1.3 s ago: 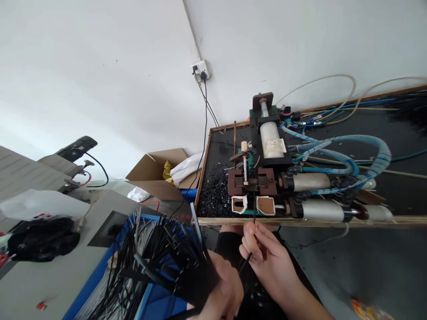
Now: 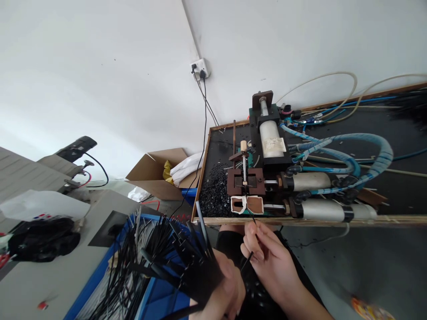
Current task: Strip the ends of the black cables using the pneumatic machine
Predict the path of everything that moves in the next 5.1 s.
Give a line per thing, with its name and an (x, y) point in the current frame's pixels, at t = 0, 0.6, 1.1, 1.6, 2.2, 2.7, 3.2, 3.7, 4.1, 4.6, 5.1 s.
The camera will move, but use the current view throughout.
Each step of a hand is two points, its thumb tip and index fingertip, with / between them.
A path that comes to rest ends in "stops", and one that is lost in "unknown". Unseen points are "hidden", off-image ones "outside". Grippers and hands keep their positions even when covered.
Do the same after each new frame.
bundle of black cables: (200, 276) (201, 274) (199, 273) (201, 259) (197, 276) (199, 278) (198, 280) (198, 280) (196, 283) (190, 281) (180, 303)
single black cable: (255, 229) (253, 231) (248, 236) (250, 224) (251, 225) (249, 225) (249, 225) (249, 226) (249, 228) (249, 234) (248, 255)
left hand: (226, 275)/(228, 281) (228, 272)/(229, 278) (227, 273)/(229, 279) (226, 262)/(226, 268) (207, 273)/(228, 294) (199, 283)/(228, 290) (206, 263)/(229, 287) (212, 256)/(229, 278) (221, 245)/(228, 239) (208, 281)/(221, 276) (204, 286)/(211, 294)
right hand: (254, 228)/(255, 237) (252, 227)/(250, 235) (249, 242)/(238, 253) (249, 225)/(249, 235) (251, 224)/(253, 233) (248, 225)/(251, 236) (248, 225)/(251, 234) (248, 224)/(250, 233) (249, 226)/(249, 233) (247, 242)/(241, 256) (247, 266)/(238, 277)

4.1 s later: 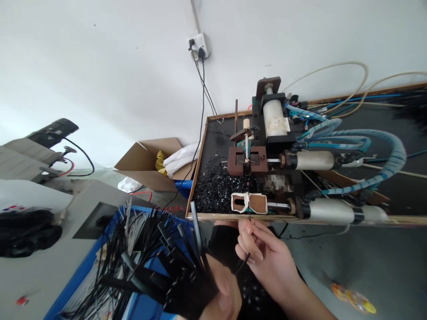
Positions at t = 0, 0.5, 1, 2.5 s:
bundle of black cables: (190, 288) (185, 295) outside (214, 245)
single black cable: (250, 228) (251, 236) (250, 259) hidden
left hand: (219, 245)/(226, 238) (206, 294)/(221, 287) (201, 299)/(209, 308) (237, 240)/(239, 246)
right hand: (250, 226)/(251, 234) (249, 244)/(242, 259) (249, 271)/(238, 282) (236, 242)/(228, 245)

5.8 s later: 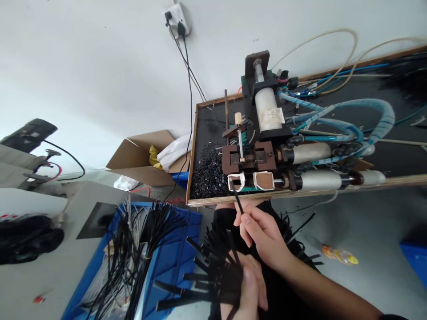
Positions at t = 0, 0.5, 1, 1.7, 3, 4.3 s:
bundle of black cables: (223, 277) (219, 278) (217, 267) (214, 254) (203, 249) (202, 243)
single black cable: hidden hidden (250, 228) (234, 243) (230, 233) (230, 228)
left hand: (244, 266)/(257, 281) (238, 263)/(246, 259) unknown
right hand: (238, 214)/(236, 230) (236, 217)/(238, 227) (247, 244)/(245, 256) (237, 249)/(248, 274) (235, 240)/(252, 267) (238, 231)/(253, 252)

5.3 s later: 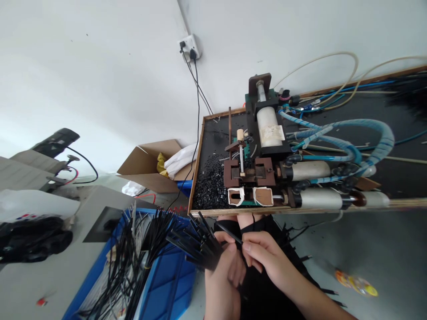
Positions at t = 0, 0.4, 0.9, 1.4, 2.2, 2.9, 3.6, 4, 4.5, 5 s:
bundle of black cables: (208, 252) (200, 255) (179, 262) (181, 259) (207, 256) (223, 266) (235, 262) (219, 258) (228, 257) (206, 255)
single black cable: (234, 236) (230, 243) (253, 214) (248, 214) (243, 220) hidden hidden hidden hidden hidden
single black cable: hidden hidden hidden hidden hidden hidden (265, 243) (284, 251) (256, 254) (242, 252)
left hand: (230, 239)/(228, 241) (223, 238)/(221, 235) (206, 243)/(209, 248) (207, 244)/(209, 249) (219, 251)/(231, 251) (242, 266)/(245, 272) (263, 258)/(271, 266) (238, 246)/(248, 259) (247, 252)/(250, 248) (224, 239)/(227, 233)
right hand: (239, 242)/(251, 267) (235, 249)/(250, 277) (255, 220)/(254, 240) (249, 215)/(254, 232) (242, 224)/(248, 247) (243, 279)/(246, 292) (264, 237)/(262, 251) (278, 254)/(272, 270) (251, 254)/(259, 275) (252, 248)/(247, 264)

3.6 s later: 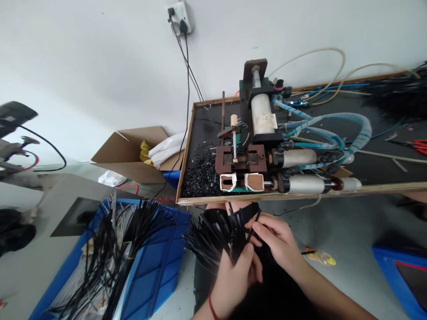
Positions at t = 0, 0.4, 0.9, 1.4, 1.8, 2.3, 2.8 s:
bundle of black cables: (223, 246) (208, 243) (217, 242) (195, 241) (166, 245) (166, 238) (161, 249)
single black cable: (254, 227) (270, 233) (244, 238) (231, 237) (239, 201) (236, 196) (231, 203)
left hand: (251, 240)/(257, 248) (227, 231)/(236, 243) (236, 236)/(238, 233) (213, 225)/(216, 220) (189, 222)/(188, 212) (191, 216)/(193, 218) (192, 223)/(196, 223)
right hand: (252, 221)/(250, 234) (266, 236)/(259, 251) (239, 238)/(246, 257) (241, 233)/(235, 248) (241, 207)/(234, 222) (236, 198)/(230, 208) (232, 195)/(226, 209)

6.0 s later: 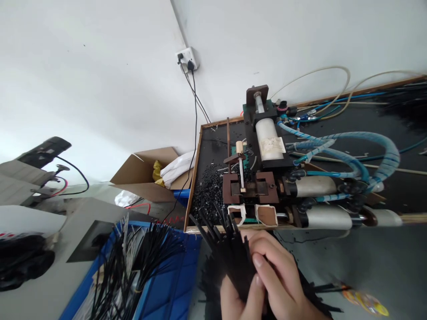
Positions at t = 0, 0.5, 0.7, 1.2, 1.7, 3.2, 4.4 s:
bundle of black cables: hidden (235, 259) (233, 261) (230, 266) (204, 259) (180, 254) (196, 268)
single black cable: hidden hidden hidden (247, 247) (260, 257) (248, 229) (250, 238)
right hand: (256, 256)/(252, 270) (246, 259)/(250, 269) (250, 259)/(253, 275) (254, 258)/(255, 281) (260, 259)/(254, 283) (245, 237)/(244, 250) (249, 244)/(247, 268)

